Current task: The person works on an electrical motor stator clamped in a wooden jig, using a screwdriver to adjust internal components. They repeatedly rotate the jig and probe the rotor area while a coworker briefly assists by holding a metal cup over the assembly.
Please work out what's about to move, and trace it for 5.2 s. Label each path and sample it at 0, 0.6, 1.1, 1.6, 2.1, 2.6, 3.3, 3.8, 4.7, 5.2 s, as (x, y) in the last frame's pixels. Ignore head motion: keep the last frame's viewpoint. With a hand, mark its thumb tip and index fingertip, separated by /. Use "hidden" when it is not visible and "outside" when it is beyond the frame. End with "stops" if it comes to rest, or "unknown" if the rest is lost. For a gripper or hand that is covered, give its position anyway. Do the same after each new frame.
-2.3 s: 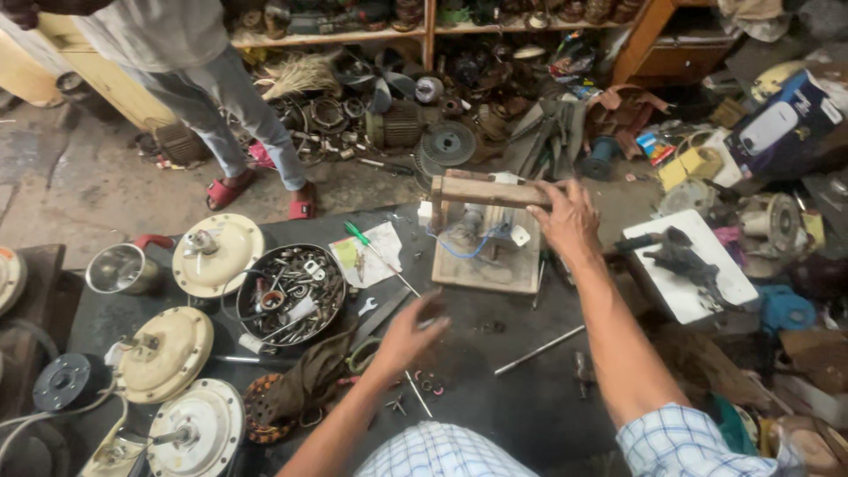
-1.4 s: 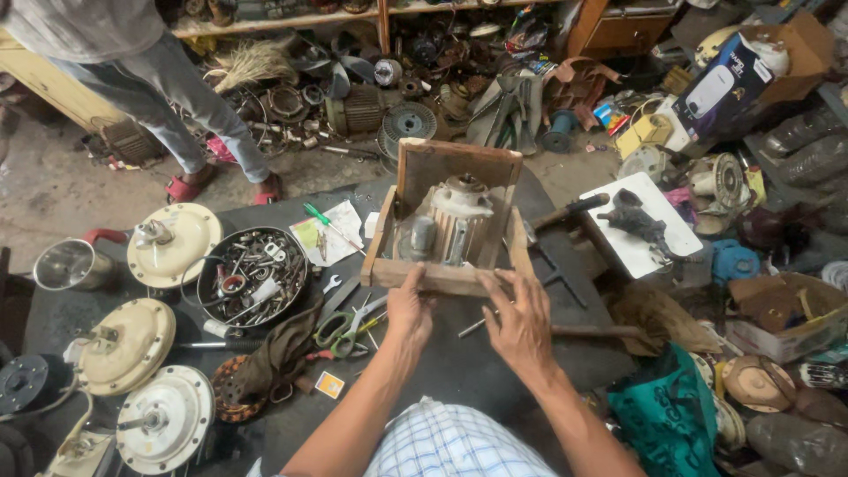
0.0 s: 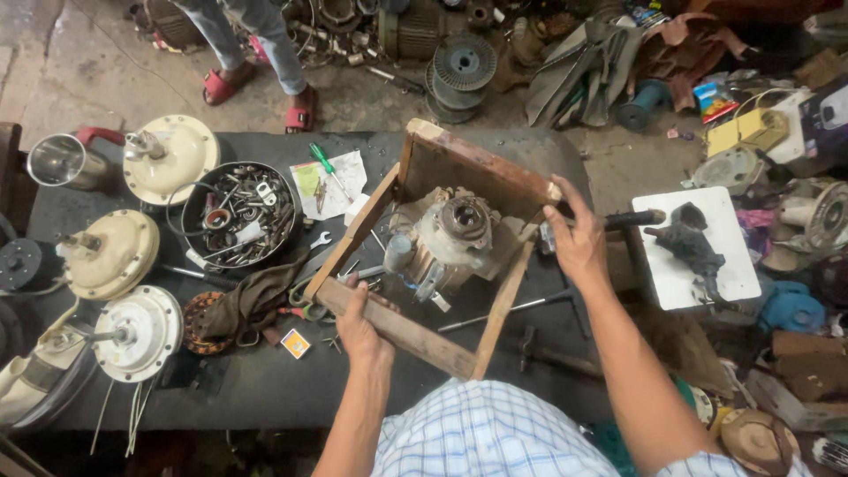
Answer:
wooden jig with electric motor: (440, 249) (442, 243) (441, 242) (439, 242) (439, 249) (439, 243) (439, 248) (437, 240) (415, 288) (445, 290)
left hand: (364, 286)/(355, 273) (359, 293)/(354, 278) (362, 292)/(354, 277) (361, 293)/(356, 277) (362, 294)/(356, 278) (361, 294)/(356, 277) (362, 293)/(357, 277) (362, 281)/(359, 268) (385, 244)/(369, 226) (440, 218)/(413, 190)
right hand: (546, 207)/(557, 177) (481, 213)/(479, 190) (471, 206)/(474, 190) (480, 208)/(463, 198) (511, 230)/(495, 214) (471, 225)/(463, 207) (508, 213)/(502, 200) (530, 181)/(535, 169) (505, 299)/(505, 294) (517, 332)/(513, 330)

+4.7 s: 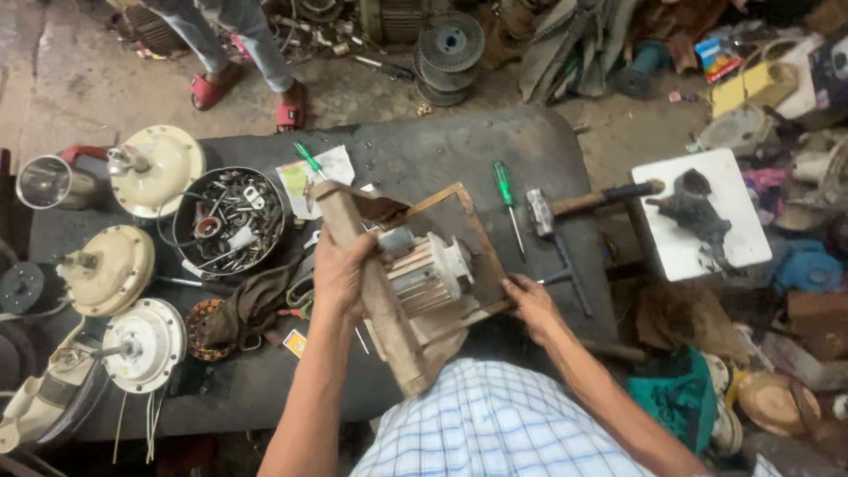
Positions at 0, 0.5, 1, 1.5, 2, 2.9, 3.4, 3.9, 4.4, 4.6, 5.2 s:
wooden jig with electric motor: (411, 278) (441, 278) (443, 258) (459, 239) (445, 226) (442, 231) (437, 236) (460, 275) (455, 295) (440, 283) (418, 286)
green-handled screwdriver: (507, 204) (507, 204) (507, 204) (507, 204) (503, 198) (562, 256) (551, 255) (557, 292) (547, 329) (539, 346) (557, 306)
left hand: (373, 237)/(356, 221) (427, 206)/(399, 179) (432, 248)/(388, 208) (420, 181)/(389, 162) (388, 156)/(383, 142) (418, 157)/(379, 125) (412, 168)/(374, 134) (454, 263)/(399, 213) (438, 345)/(410, 287) (394, 302)/(380, 271) (379, 294)/(363, 271)
right hand: (505, 281)/(505, 276) (519, 314)/(516, 311) (520, 302)/(511, 301) (534, 269)/(534, 263) (492, 198)/(496, 166) (591, 277)/(590, 265) (575, 270)/(559, 254) (584, 303)/(565, 290) (566, 348)/(556, 329) (553, 368)/(553, 343) (576, 320)/(557, 300)

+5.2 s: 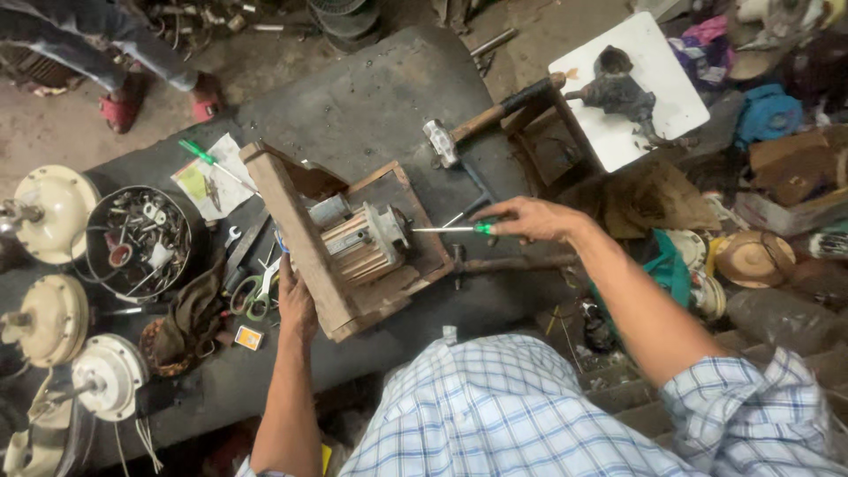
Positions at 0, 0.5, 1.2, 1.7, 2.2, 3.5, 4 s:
wooden jig with electric motor: (348, 246) (345, 269) (348, 266) (343, 262) stops
green-handled screwdriver: (474, 229) (470, 271) (468, 281) (454, 305) stops
left hand: (308, 266)/(291, 248) (308, 277)/(296, 257) (312, 270)/(317, 259) (310, 263)/(316, 261) (310, 269)/(305, 253) (305, 264)/(311, 256) (307, 274)/(303, 253)
right hand: (495, 238)/(478, 222) (483, 283)/(470, 262) (480, 293)/(471, 274) (460, 324)/(461, 297) (466, 317)/(457, 291) stops

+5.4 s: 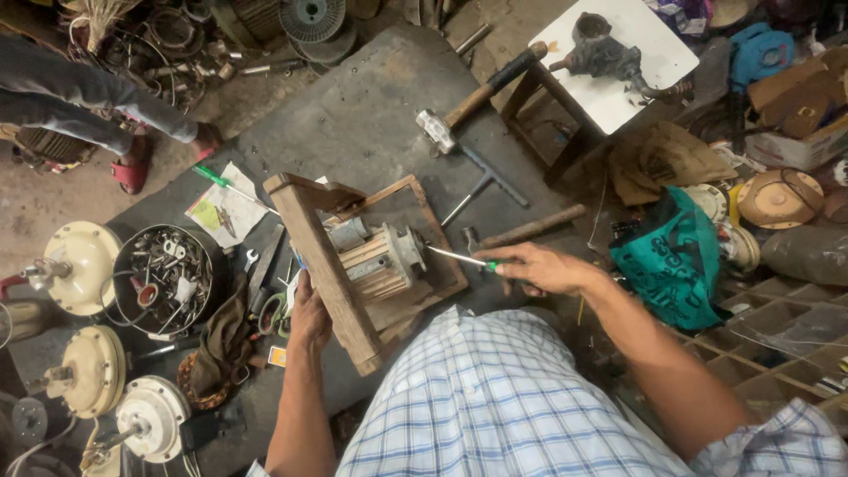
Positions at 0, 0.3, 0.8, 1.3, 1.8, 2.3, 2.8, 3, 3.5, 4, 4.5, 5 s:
green-handled screwdriver: (486, 264) (477, 279) (473, 274) (483, 272) (477, 279) (483, 265) (481, 268) (482, 265) (475, 283) (471, 274) (484, 278) (476, 279)
left hand: (327, 278)/(319, 258) (328, 280)/(319, 258) (325, 281)/(311, 260) (326, 278)/(323, 261) (327, 278)/(314, 257) (331, 284)/(335, 274) (320, 293)/(316, 295) (326, 288)/(322, 288) (324, 294)/(318, 289) (323, 291)/(317, 288) (323, 289)/(317, 287) (329, 298)/(321, 292)
right hand: (497, 275)/(476, 255) (483, 293)/(466, 264) (494, 299)/(474, 267) (496, 283)/(476, 260) (484, 291)/(469, 266) (495, 276)/(475, 254) (491, 279)/(473, 258) (494, 274)/(475, 255) (481, 292)/(466, 265) (487, 288)/(468, 262) (494, 290)/(476, 267) (482, 294)/(467, 264)

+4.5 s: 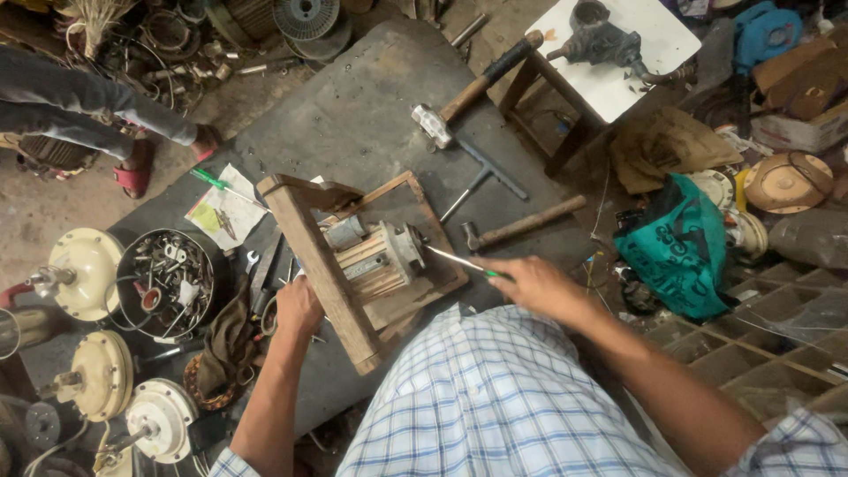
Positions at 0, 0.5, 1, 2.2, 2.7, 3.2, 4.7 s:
wooden jig with electric motor: (363, 264) (354, 268) (333, 295) (342, 233) (347, 219) (346, 229) (345, 234)
green-handled screwdriver: (485, 272) (477, 272) (464, 283) (478, 250) (459, 257) (468, 234) (454, 246)
left hand: (325, 287)/(320, 285) (331, 296)/(323, 290) (325, 340)/(324, 338) (292, 266)/(284, 245) (248, 249)/(263, 213) (256, 270)/(264, 227) (254, 275)/(262, 229)
right hand: (495, 283)/(477, 261) (483, 288)/(468, 258) (484, 310)/(469, 274) (511, 245)/(499, 247) (461, 250)/(461, 253) (508, 200)/(506, 214) (456, 216)/(453, 220)

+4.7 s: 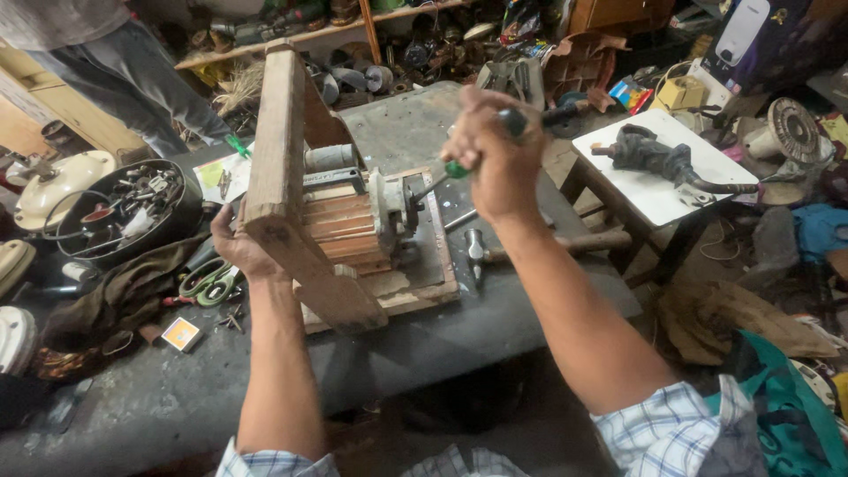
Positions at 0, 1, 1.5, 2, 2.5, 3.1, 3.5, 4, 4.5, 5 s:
green-handled screwdriver: (453, 171) (470, 227) (417, 265) (444, 251) (437, 243) (396, 142) (432, 162) (395, 151) (508, 257) (519, 283)
left hand: (217, 204)/(256, 167) (256, 216)/(266, 199) (273, 218)/(277, 204) (277, 224)/(271, 206) (276, 215)/(274, 201) (272, 209)/(271, 192) (273, 213)/(269, 196) (281, 217)/(268, 192) (282, 210)/(268, 200) (268, 207)/(267, 190)
right hand: (465, 107)/(461, 133) (510, 243)/(507, 267) (380, 340)/(411, 336) (404, 298)/(433, 303) (428, 276)/(443, 290) (333, 69)/(367, 100) (415, 82)/(430, 119) (358, 119)/(382, 140) (539, 248)/(531, 248) (530, 317)/(525, 276)

